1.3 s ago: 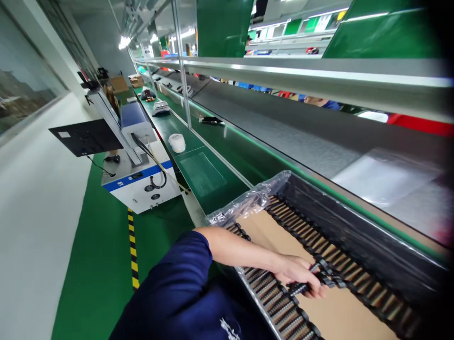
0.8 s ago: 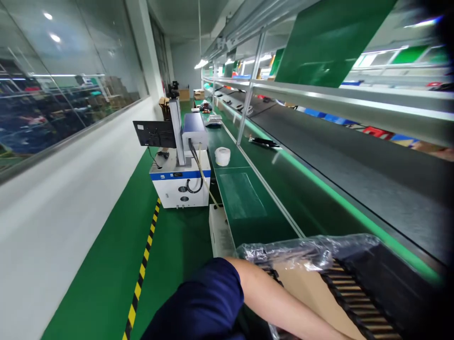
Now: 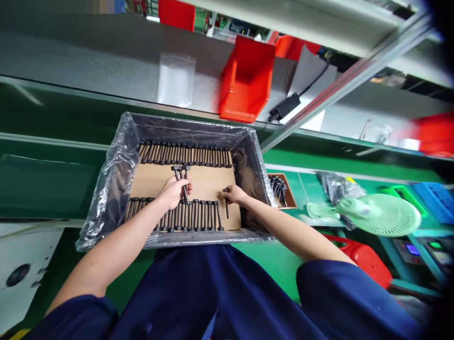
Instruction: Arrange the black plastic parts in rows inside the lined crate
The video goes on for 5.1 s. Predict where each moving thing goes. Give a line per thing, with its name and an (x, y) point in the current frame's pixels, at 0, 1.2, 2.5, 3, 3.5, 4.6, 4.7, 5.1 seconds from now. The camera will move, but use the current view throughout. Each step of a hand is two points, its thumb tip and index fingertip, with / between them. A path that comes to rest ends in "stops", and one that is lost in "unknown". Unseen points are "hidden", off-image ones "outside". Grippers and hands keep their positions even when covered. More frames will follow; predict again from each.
small bunch of black plastic rods: (182, 180) (186, 183) (189, 185) (189, 185) (191, 187) hidden hidden hidden
black plastic rod: (226, 203) (221, 214) stops
black plastic rod: hidden hidden hidden hidden (197, 188) (229, 214) stops
black plastic rod: hidden hidden hidden hidden hidden (190, 189) (194, 190) (206, 197)
left hand: (190, 180)/(190, 178) (193, 184)/(193, 181) (200, 188)/(199, 185) (196, 188)/(198, 185) (200, 185)/(204, 183) (195, 183)/(199, 184) (198, 183)/(201, 187) (209, 201)/(210, 196)
right hand: (219, 194)/(223, 194) (218, 209)/(221, 203) (232, 222)/(231, 224) (226, 220)/(226, 223) (196, 191)/(195, 191) (230, 217)/(229, 215) (230, 212)/(230, 210) (199, 194)/(199, 203)

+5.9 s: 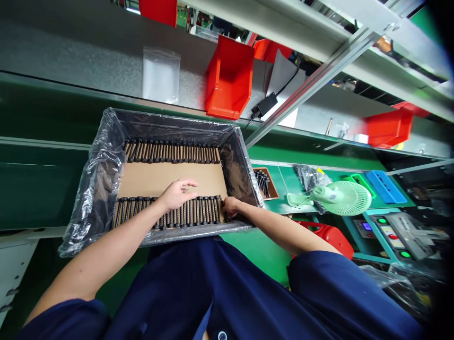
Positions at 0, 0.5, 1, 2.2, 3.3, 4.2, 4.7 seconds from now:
large bunch of black plastic rods: hidden hidden hidden (249, 178) (270, 174) (218, 174) (189, 174)
left hand: (198, 195)/(198, 187) (198, 194)/(196, 187) (184, 179)/(177, 177) (189, 195)/(176, 193) (206, 200)/(192, 197) (235, 189)/(229, 176) (200, 187)/(200, 177)
right hand: (224, 213)/(226, 213) (221, 210)/(222, 210) (265, 171)/(260, 173) (248, 186)/(254, 182) (263, 179)/(264, 178) (214, 193)/(210, 181) unknown

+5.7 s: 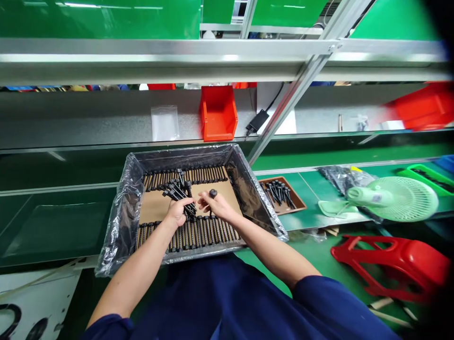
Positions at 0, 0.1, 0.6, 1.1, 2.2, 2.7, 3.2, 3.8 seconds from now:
large bunch of black plastic rods: (181, 194) (183, 194) (189, 197) (190, 197) (190, 198) (191, 198) stops
black plastic rod: (212, 199) (225, 185) (240, 211) (241, 218) hidden hidden hidden hidden
black plastic rod: hidden hidden hidden hidden (236, 206) (244, 223) (243, 224) hidden
left hand: (195, 199)/(193, 196) (197, 201)/(195, 198) (203, 203)/(202, 202) (204, 205)/(203, 204) (206, 207)/(204, 208) (207, 208)/(205, 209) (207, 208)/(206, 210) (208, 208)/(208, 202)
right hand: (202, 192)/(199, 197) (217, 186)/(217, 190) (237, 214)/(239, 213) (239, 217)/(239, 213) (235, 206)/(235, 206) (250, 228)/(247, 230) (249, 230)/(245, 232) (204, 205)/(205, 209)

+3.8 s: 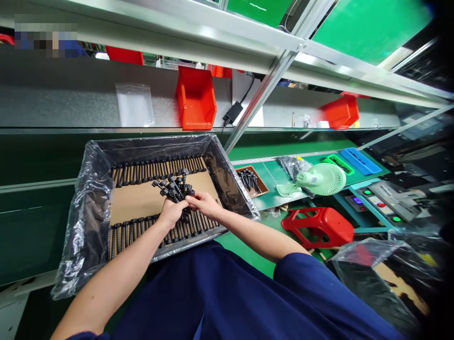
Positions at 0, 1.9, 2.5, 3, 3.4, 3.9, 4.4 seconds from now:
large bunch of black plastic rods: (176, 191) (88, 183) (109, 175) (68, 183) (60, 182) (62, 181) (86, 178)
black plastic rod: hidden hidden (144, 180) (135, 205) (123, 200) (119, 214) hidden
left hand: (191, 200)/(190, 194) (110, 187)/(107, 182) (129, 178)/(126, 178) (90, 178)/(87, 181) (81, 177)/(78, 180) (83, 177)/(83, 178) (109, 180)/(107, 177)
right hand: (186, 197)/(187, 202) (111, 194)/(118, 196) (140, 169)/(140, 177) (128, 204)/(134, 202) (127, 201)/(126, 202) (121, 224)/(117, 218) (115, 173)/(114, 174)

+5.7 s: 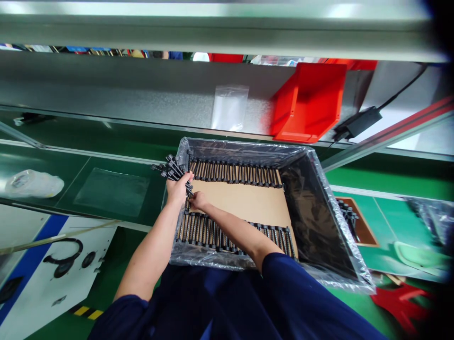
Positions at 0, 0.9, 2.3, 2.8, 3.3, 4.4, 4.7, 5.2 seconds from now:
large bunch of black plastic rods: (175, 172) (174, 171) hidden (178, 177) (174, 174) (181, 174) (182, 173) (186, 173)
right hand: (190, 200)/(192, 201) (206, 182)/(207, 183) unknown

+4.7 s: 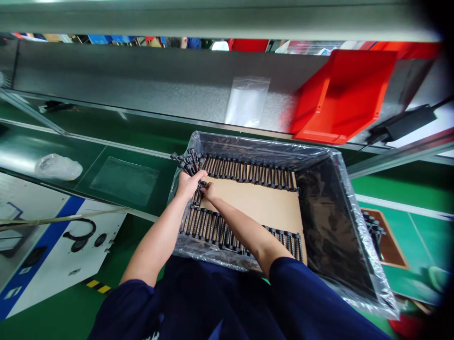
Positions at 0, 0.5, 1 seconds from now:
black plastic rod: hidden (205, 169) (213, 177)
right hand: (202, 189)/(205, 188) (207, 174)/(205, 177) (215, 179)/(217, 182)

